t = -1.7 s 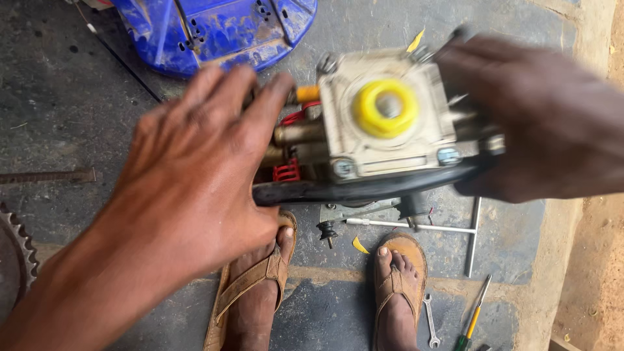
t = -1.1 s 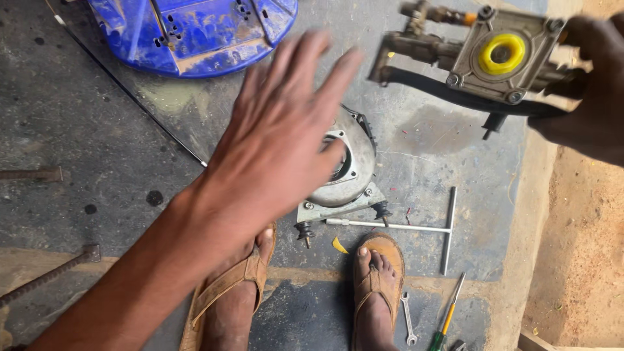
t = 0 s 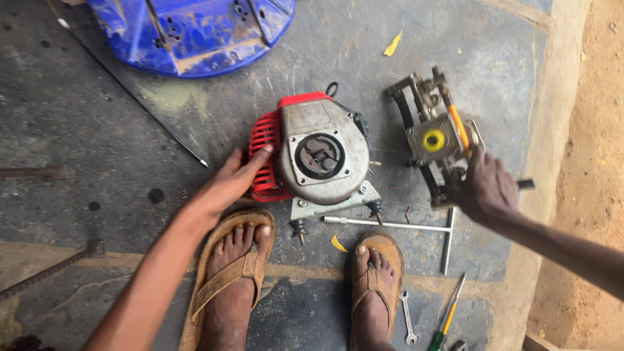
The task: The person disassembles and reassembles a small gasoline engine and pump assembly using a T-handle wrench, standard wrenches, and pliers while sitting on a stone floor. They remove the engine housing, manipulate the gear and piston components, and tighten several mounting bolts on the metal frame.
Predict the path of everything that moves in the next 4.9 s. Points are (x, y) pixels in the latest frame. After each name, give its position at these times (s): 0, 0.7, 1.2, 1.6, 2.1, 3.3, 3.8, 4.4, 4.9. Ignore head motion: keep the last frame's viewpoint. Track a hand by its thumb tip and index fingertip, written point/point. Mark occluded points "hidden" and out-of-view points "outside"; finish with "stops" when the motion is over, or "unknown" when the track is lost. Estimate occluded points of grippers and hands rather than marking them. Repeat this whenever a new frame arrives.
metal pump assembly with yellow cap: (436, 139) (423, 144) stops
small engine with red cover: (312, 151) (317, 151) (317, 139) (321, 151) (320, 176) (329, 179) (327, 176) (318, 131) (369, 42)
left hand: (268, 149)/(239, 149) (269, 149)/(278, 164) (271, 145)/(262, 126) (253, 147)/(261, 124) (306, 216)/(269, 151) (312, 224)/(277, 153) (311, 222)/(273, 151) (241, 133)/(254, 115) (325, 182)/(305, 133)
right hand: (443, 180)/(468, 161) (360, 117)/(359, 120) (376, 70)/(352, 96) (382, 82)/(361, 92) (369, 121)/(357, 122) (377, 147)/(368, 127) (372, 145)/(363, 124) (357, 89)/(359, 65) (382, 24)/(401, 24)

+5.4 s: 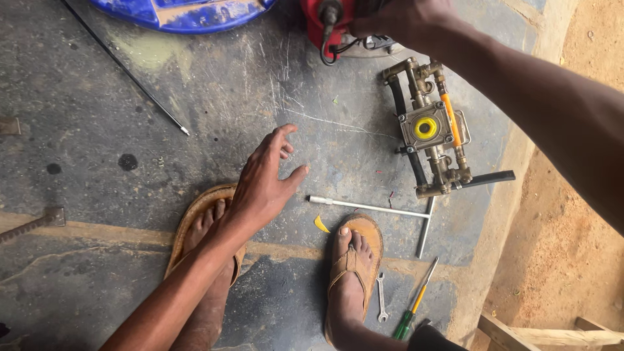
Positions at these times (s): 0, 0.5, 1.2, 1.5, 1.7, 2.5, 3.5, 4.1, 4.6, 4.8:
metal pump assembly with yellow cap: (429, 128) (429, 128) (429, 128) (428, 118) (424, 114) (413, 179) (295, 163) (386, 185) (463, 173) (481, 162)
large toothed metal sprocket: hidden hidden hidden hidden hidden hidden outside outside (252, 141) (316, 148)
left hand: (307, 170)/(294, 127) (295, 188)/(286, 152) (292, 191)/(285, 162) (291, 194)/(286, 167) (291, 192)/(285, 164) (292, 198)/(288, 171) (81, 190)/(15, 146) outside (260, 228)/(257, 190) (277, 208)/(305, 181)
right hand: (353, 38)/(364, 23) (343, 65)/outside (421, 133)/(461, 77) (396, 157)/(433, 96) (403, 151)/(429, 101) (412, 202)/(433, 152) (337, 214)/(323, 161) (406, 232)/(411, 176) (449, 227)/(484, 155) (467, 225)/(501, 156)

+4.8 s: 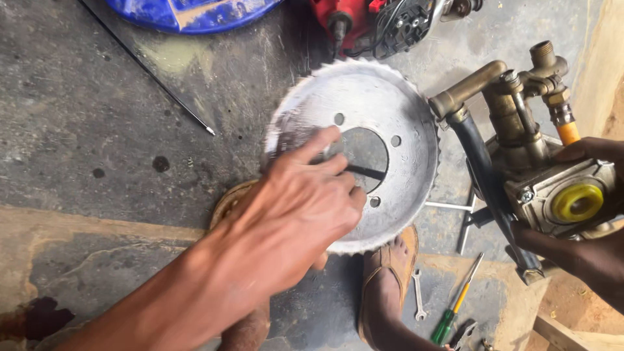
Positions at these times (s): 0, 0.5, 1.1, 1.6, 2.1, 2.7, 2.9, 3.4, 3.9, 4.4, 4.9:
metal pump assembly with yellow cap: (541, 171) (560, 174) (404, 143) (385, 161) (386, 174) (366, 171) (374, 165) (338, 156) (304, 110) (362, 173) (361, 165)
large toothed metal sprocket: (353, 156) (361, 160) (553, 275) stops
T-handle socket wrench: (447, 205) (447, 205) (447, 205) (447, 205) (447, 205) (447, 205) (447, 205) (447, 205) (447, 205) (468, 234) (532, 275)
left hand: (313, 217)/(342, 190) (315, 218)/(355, 181) (277, 171)/(266, 134) (253, 194)/(255, 168) (270, 236)/(228, 138) (310, 228)/(317, 148) (307, 227)/(326, 144) (287, 214)/(307, 130) (235, 142)/(260, 22) (493, 175)/(476, 116) (464, 180)/(482, 114)
right hand: (523, 238)/(566, 162) (527, 254)/(560, 162) (393, 202)/(393, 156) (371, 232)/(336, 209) (568, 197)/outside (509, 198)/(490, 169) (513, 209)/(495, 173) (469, 248)/(469, 230) (393, 322)/(398, 311) (458, 211)/(467, 209) (496, 233)/(483, 230)

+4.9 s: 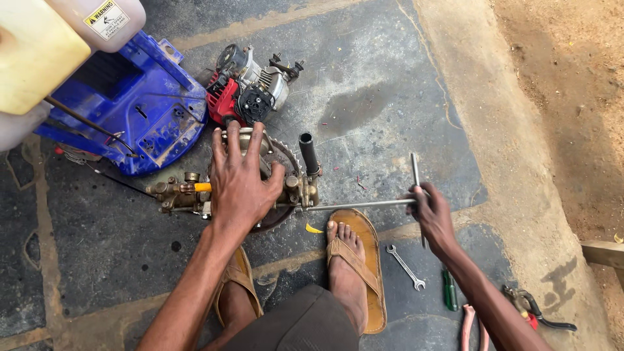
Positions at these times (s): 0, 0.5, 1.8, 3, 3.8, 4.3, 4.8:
metal pump assembly with yellow cap: (210, 192) (214, 188) (211, 187) (213, 185) (209, 188) (206, 181) (205, 179)
T-handle socket wrench: (371, 204) (427, 236) (402, 226) (406, 232) (428, 240) (469, 264) (460, 252)
left hand: (274, 166)/(254, 126) (273, 166)/(256, 127) (268, 166)/(252, 124) (270, 162)/(239, 119) (263, 162)/(238, 120) stops
right hand: (419, 190)/(411, 194) (509, 226)/(496, 227) (489, 198)/(477, 206) (480, 207)/(478, 216) (502, 191)/(507, 209) (524, 195)/(508, 224) (533, 198)/(501, 199)

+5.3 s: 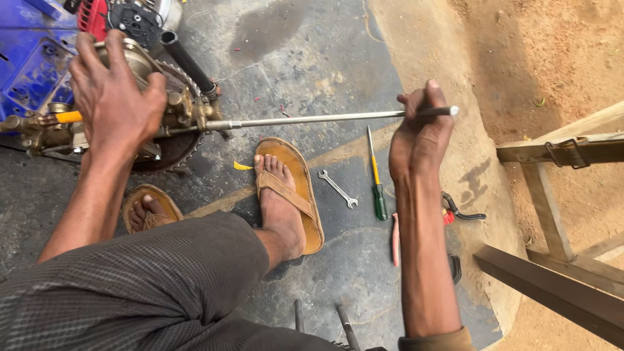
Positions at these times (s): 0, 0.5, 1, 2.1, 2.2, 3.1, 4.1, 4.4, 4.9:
metal pump assembly with yellow cap: (88, 119) (90, 120) (90, 119) (98, 115) stops
T-handle socket wrench: (331, 118) (323, 118) (328, 117) (340, 116) (341, 111) (336, 112) (333, 128) (341, 108) (329, 110)
left hand: (154, 82)/(114, 36) (153, 79)/(107, 32) (158, 80)/(113, 32) (162, 73)/(118, 21) (164, 75)/(120, 24) (163, 78)/(119, 26) (165, 75)/(117, 22) (165, 71)/(118, 22) (163, 73)/(113, 19)
right hand: (450, 92)/(423, 99) (413, 105)/(404, 107) (400, 110)/(421, 70) (442, 76)/(425, 92) (451, 77)/(431, 91) (415, 110)/(408, 90) (422, 88)/(421, 109) (462, 85)/(433, 72) (400, 94)/(394, 94)

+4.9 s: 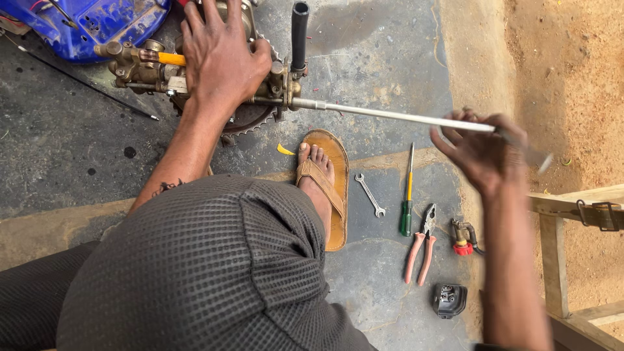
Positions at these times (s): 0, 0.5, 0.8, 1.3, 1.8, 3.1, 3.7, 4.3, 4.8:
right hand: (482, 117)/(478, 115) (550, 107)/(529, 85) (515, 101)/(510, 112) (507, 109)/(483, 113) (502, 112)/(496, 122) (494, 130)/(467, 109) (514, 103)/(494, 106) (464, 121)/(462, 111) (478, 114)/(484, 111)

